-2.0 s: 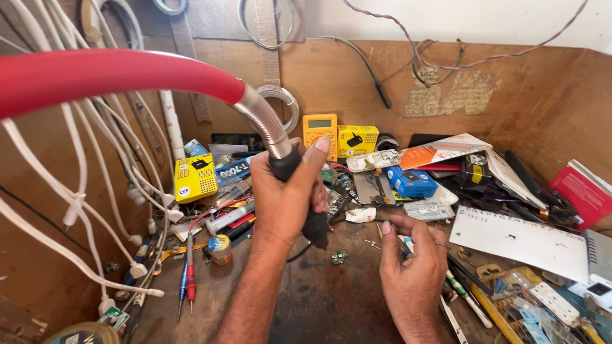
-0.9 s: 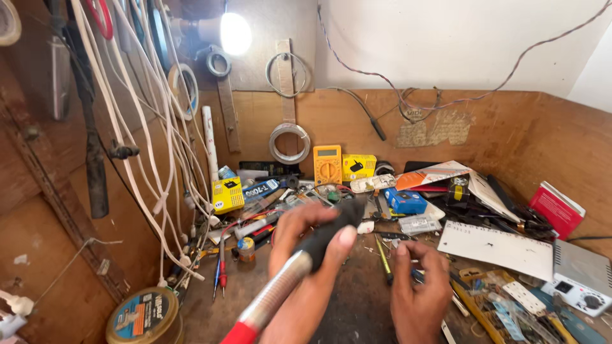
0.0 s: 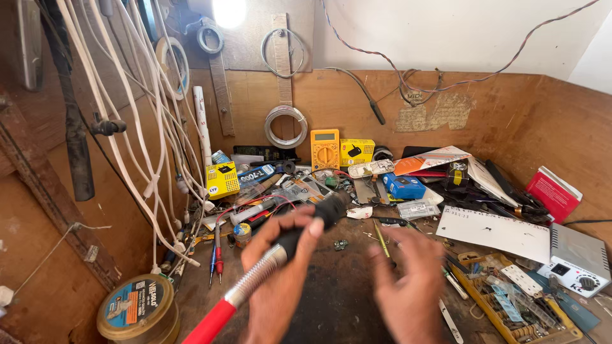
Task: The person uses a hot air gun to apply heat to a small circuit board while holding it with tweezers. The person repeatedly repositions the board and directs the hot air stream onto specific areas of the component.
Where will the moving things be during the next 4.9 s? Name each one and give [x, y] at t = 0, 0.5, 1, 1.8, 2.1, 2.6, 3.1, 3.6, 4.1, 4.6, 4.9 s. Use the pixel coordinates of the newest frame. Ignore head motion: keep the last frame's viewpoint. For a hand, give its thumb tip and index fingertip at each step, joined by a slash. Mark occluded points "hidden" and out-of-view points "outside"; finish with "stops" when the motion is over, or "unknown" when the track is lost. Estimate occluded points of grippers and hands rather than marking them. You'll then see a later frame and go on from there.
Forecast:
hot air gun with red hose: [293, 241] [280, 197] [289, 198] [265, 197] [260, 193] [271, 196] [281, 197] [282, 197] [308, 174] [321, 157] [324, 161]
black tweezers: hidden hidden [410, 232] [410, 232] [410, 232] [410, 232] [416, 235] [421, 238] stops
blue-handled pick with taped neck: [396, 241] [396, 241] [398, 238] [368, 261] [362, 262] [365, 257] [395, 226] stops
left hand: [314, 229]/[308, 225] [286, 167]/[300, 187] [296, 170]/[309, 192] [277, 167]/[286, 199] [267, 162]/[279, 195] [284, 166]/[291, 199] [295, 168]/[298, 200] [293, 168]/[298, 201] [330, 146]/[325, 179] [345, 129]/[337, 158] [348, 135]/[340, 165]
right hand: [374, 249]/[384, 229] [419, 249]/[422, 245] [407, 260]/[418, 254] [372, 267]/[376, 256] [367, 270]/[373, 259] [373, 267]/[381, 256] [403, 236]/[411, 229] [415, 238]/[418, 234] [415, 233]/[419, 230] stops

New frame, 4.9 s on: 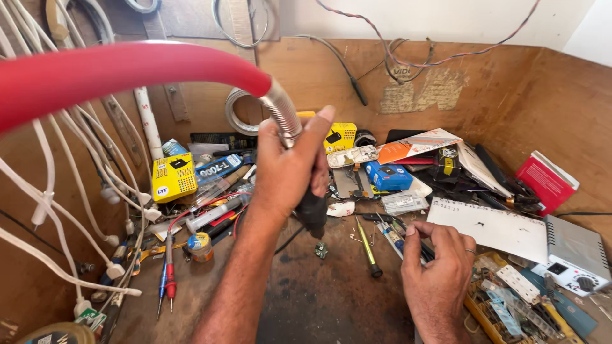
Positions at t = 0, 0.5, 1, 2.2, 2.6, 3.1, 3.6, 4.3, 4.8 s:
hot air gun with red hose: [295, 150] [286, 160] [284, 155] [273, 154] [270, 158] [270, 161] [283, 163] stops
black tweezers: [419, 245] [420, 242] [410, 229] [416, 237] stops
left hand: [328, 111]/[317, 156] [318, 120]/[308, 167] [318, 114]/[309, 167] [306, 112]/[296, 164] [300, 119]/[289, 167] [302, 117]/[298, 166] [317, 125]/[311, 164] [313, 121]/[305, 173] [313, 121]/[306, 166]
right hand: [412, 233]/[416, 229] [411, 231]/[416, 229] [392, 213]/[397, 212] [401, 208]/[406, 211] [401, 208]/[407, 213] [402, 209]/[406, 213] [401, 209]/[405, 216] stops

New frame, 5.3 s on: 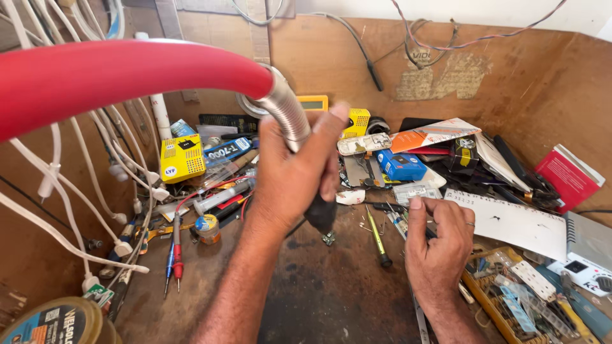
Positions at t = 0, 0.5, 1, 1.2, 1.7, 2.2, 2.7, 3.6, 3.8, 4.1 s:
hot air gun with red hose: [300, 151] [299, 149] [288, 147] [286, 146] [295, 149] [285, 147] [282, 145] [282, 147] [286, 150] [292, 140]
left hand: [342, 112]/[332, 156] [340, 115]/[327, 162] [330, 106]/[317, 149] [324, 102]/[316, 149] [339, 109]/[327, 155] [325, 108]/[318, 141] [320, 97]/[312, 143] [315, 98]/[311, 146] [317, 105]/[315, 150] [326, 93]/[327, 134]
right hand: [414, 201]/[416, 208] [415, 201]/[418, 208] [416, 202]/[419, 209] [418, 201]/[420, 207] [415, 200]/[418, 207] [415, 200]/[418, 208] [415, 201]/[416, 207] [388, 209]/[394, 211] [384, 213]/[390, 211] [390, 212]/[395, 215]

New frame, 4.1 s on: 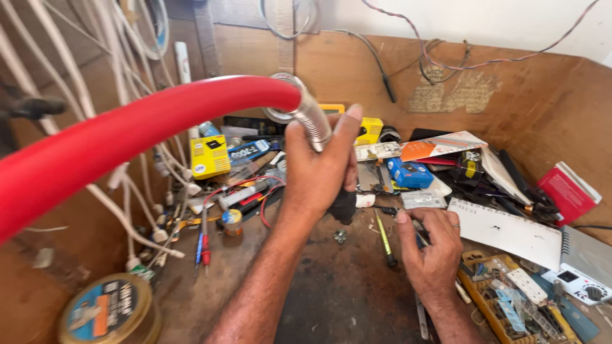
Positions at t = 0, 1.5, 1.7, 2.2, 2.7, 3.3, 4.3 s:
hot air gun with red hose: [323, 150] [322, 157] [322, 160] [319, 157] [339, 175] [344, 190] [311, 147]
black tweezers: [437, 233] [437, 233] [435, 231] [455, 203] [400, 188] [412, 193] [394, 194]
left hand: [355, 112]/[353, 146] [352, 116]/[351, 158] [352, 118]/[349, 159] [348, 118]/[347, 160] [380, 131]/[365, 175] [390, 176]/[388, 170] [348, 128]/[337, 166]
right hand: [401, 216]/[406, 218] [439, 231]/[443, 232] [437, 244]/[444, 247] [445, 215]/[443, 209] [352, 220]/[363, 187] [367, 213]/[391, 188] [393, 226]/[397, 211]

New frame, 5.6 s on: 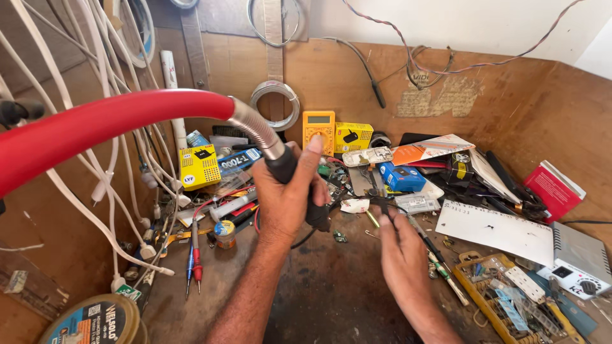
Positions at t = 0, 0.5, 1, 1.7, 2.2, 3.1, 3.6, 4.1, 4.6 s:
hot air gun with red hose: [283, 167] [305, 174] [309, 177] [312, 180] [306, 180] [305, 181] [304, 178] [298, 176] [297, 180]
black tweezers: [384, 207] [383, 243] [379, 251] [377, 260] [377, 261] [377, 262] [374, 260] [374, 259] [371, 250]
left hand: [317, 141]/[309, 172] [339, 153]/[328, 184] [344, 156]/[333, 186] [348, 160]/[336, 191] [340, 157]/[330, 186] [338, 159]/[335, 187] [337, 155]/[331, 188] [329, 153]/[325, 181] [328, 153]/[325, 181]
right hand: [380, 221]/[381, 216] [380, 243]/[385, 238] [375, 252]/[380, 245] [375, 262]/[378, 255] [374, 263]/[378, 255] [373, 262]/[378, 257] [374, 263]/[376, 258] [372, 259]/[374, 255] [369, 252]/[371, 242]

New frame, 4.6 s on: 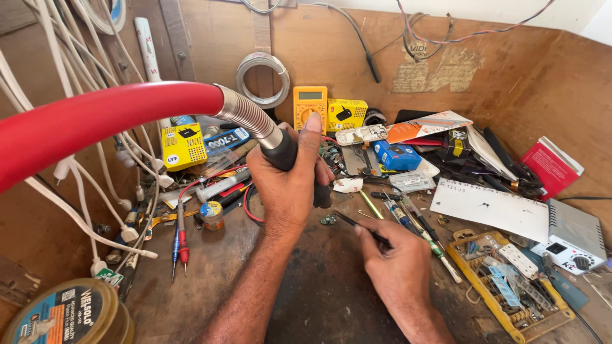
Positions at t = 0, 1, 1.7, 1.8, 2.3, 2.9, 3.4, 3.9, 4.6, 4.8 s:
hot air gun with red hose: [281, 153] [287, 152] [290, 152] [299, 153] [288, 150] [284, 149] [278, 148] [284, 151] [281, 151] [279, 148]
left hand: [315, 122]/[313, 154] [324, 126]/[316, 157] [325, 126]/[321, 163] [333, 130]/[327, 163] [320, 123]/[315, 162] [316, 122]/[314, 160] [310, 123]/[312, 155] [317, 124]/[317, 161] [314, 124]/[315, 156] [310, 123]/[311, 156]
right hand: [360, 231]/[362, 221] [354, 239]/[355, 234] [367, 236]/[370, 229] stops

